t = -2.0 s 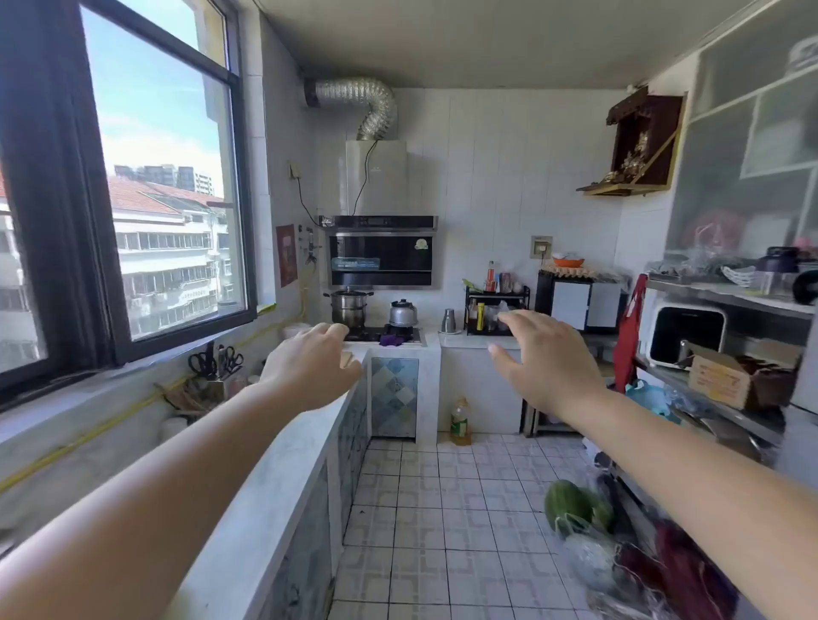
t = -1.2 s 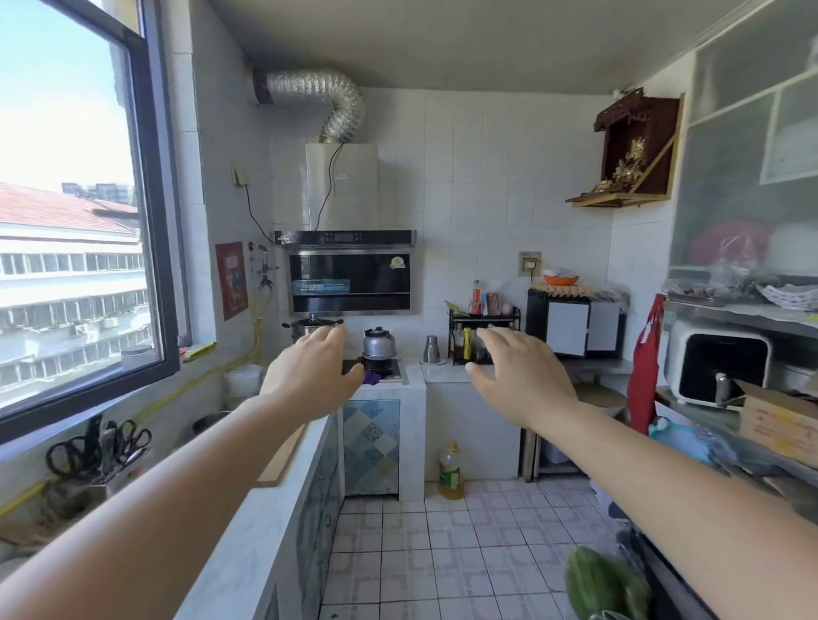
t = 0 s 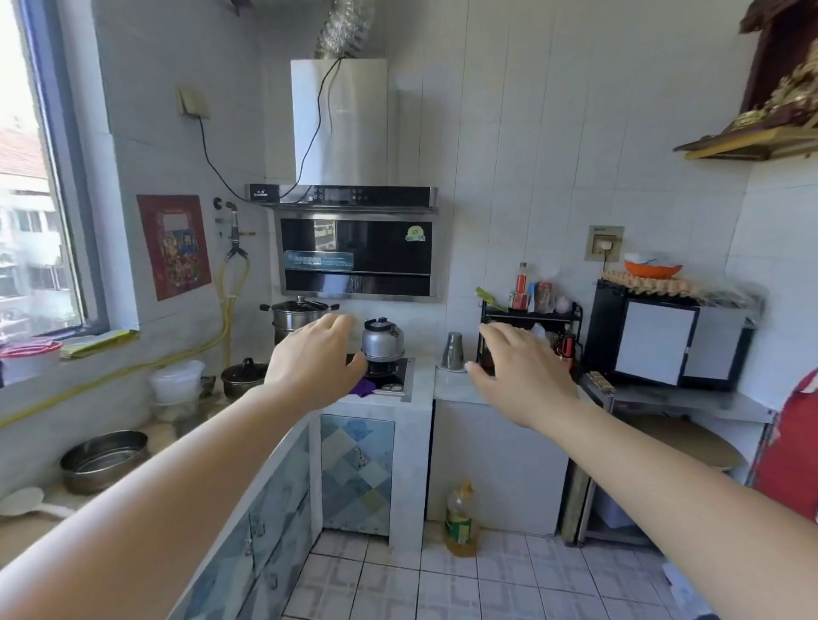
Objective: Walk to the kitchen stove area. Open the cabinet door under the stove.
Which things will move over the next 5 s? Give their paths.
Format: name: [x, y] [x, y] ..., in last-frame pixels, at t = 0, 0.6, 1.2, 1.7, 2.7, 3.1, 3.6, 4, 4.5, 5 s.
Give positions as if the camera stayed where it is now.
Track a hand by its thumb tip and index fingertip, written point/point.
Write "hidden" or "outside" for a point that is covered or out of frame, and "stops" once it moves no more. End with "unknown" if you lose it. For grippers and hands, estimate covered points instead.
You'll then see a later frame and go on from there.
blue patterned cabinet door: [220, 583] [220, 583] [220, 583] [220, 583] [220, 583] [220, 583] outside outside outside outside
blue patterned cabinet door: [281, 493] [281, 493] [281, 493] [281, 493] [281, 493] [281, 493] [286, 487] [286, 487] [301, 484] [327, 473]
left hand: [362, 342]/[353, 312] [344, 306]/[334, 297] [319, 306]/[304, 297] [297, 355]/[275, 352] [267, 481]/[247, 496] [260, 525]/[245, 544] [252, 533]/[249, 540] [262, 536]/[257, 542] [293, 547]/[284, 557] [333, 577]/[320, 591]
right hand: [470, 357]/[481, 328] [408, 306]/[414, 290] [369, 295]/[365, 281] [339, 333]/[328, 321] [299, 455]/[286, 454] [279, 500]/[274, 502] [263, 518]/[263, 525] [273, 520]/[270, 525] [311, 523]/[305, 524] [356, 514]/[353, 507]

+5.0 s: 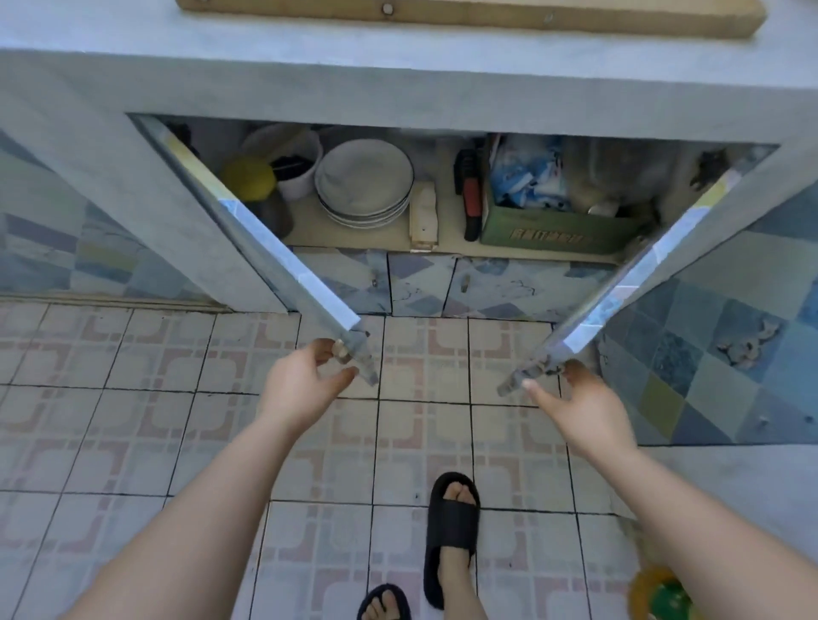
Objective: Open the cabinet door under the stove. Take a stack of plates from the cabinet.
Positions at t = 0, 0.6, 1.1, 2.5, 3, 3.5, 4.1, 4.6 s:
blue patterned cabinet door: [256, 249] [213, 286] [210, 284] [161, 267] stops
blue patterned cabinet door: [639, 275] [650, 295] [660, 296] [647, 300] stops
left hand: [354, 364]/[338, 346] [255, 427]/[231, 410] [246, 426]/[226, 418] [356, 224]/[330, 222] [348, 225]/[324, 218] [337, 196]/[322, 189] [344, 201]/[328, 185] [342, 201]/[326, 181]
right hand: [526, 376]/[553, 365] [610, 422]/[632, 446] [629, 432]/[641, 435] [415, 239]/[422, 220] [408, 230]/[416, 210] [391, 195]/[400, 182] [391, 194]/[397, 185] [393, 191]/[398, 189]

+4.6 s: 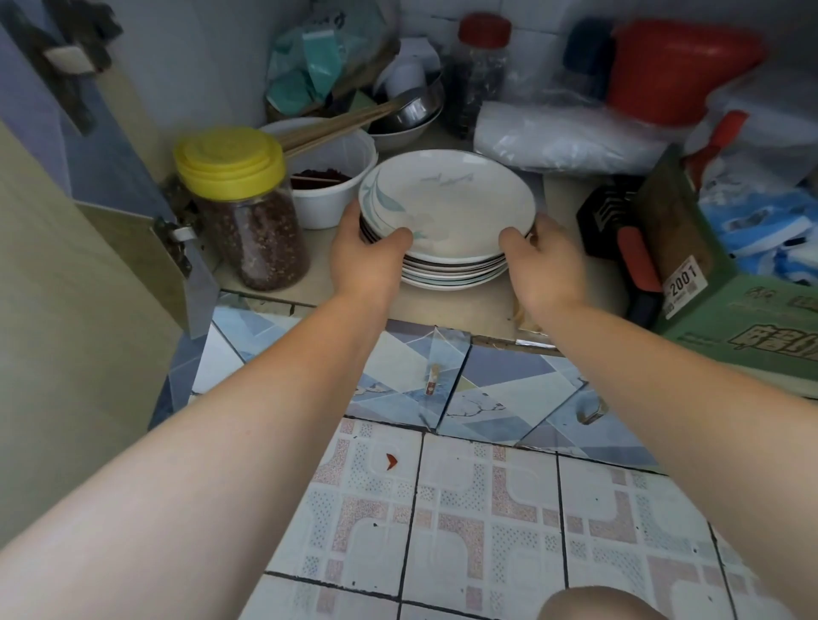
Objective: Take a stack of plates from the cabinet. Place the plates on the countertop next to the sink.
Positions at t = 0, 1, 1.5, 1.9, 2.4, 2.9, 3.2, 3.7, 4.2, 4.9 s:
white plate with teal leaf pattern: [447, 205] [458, 197] [486, 253] hidden hidden hidden hidden hidden hidden hidden
left hand: [406, 234]/[379, 197] [398, 252]/[382, 188] [420, 324]/[368, 244] unknown
right hand: [507, 228]/[506, 229] [538, 232]/[544, 184] [594, 319]/[598, 241] unknown

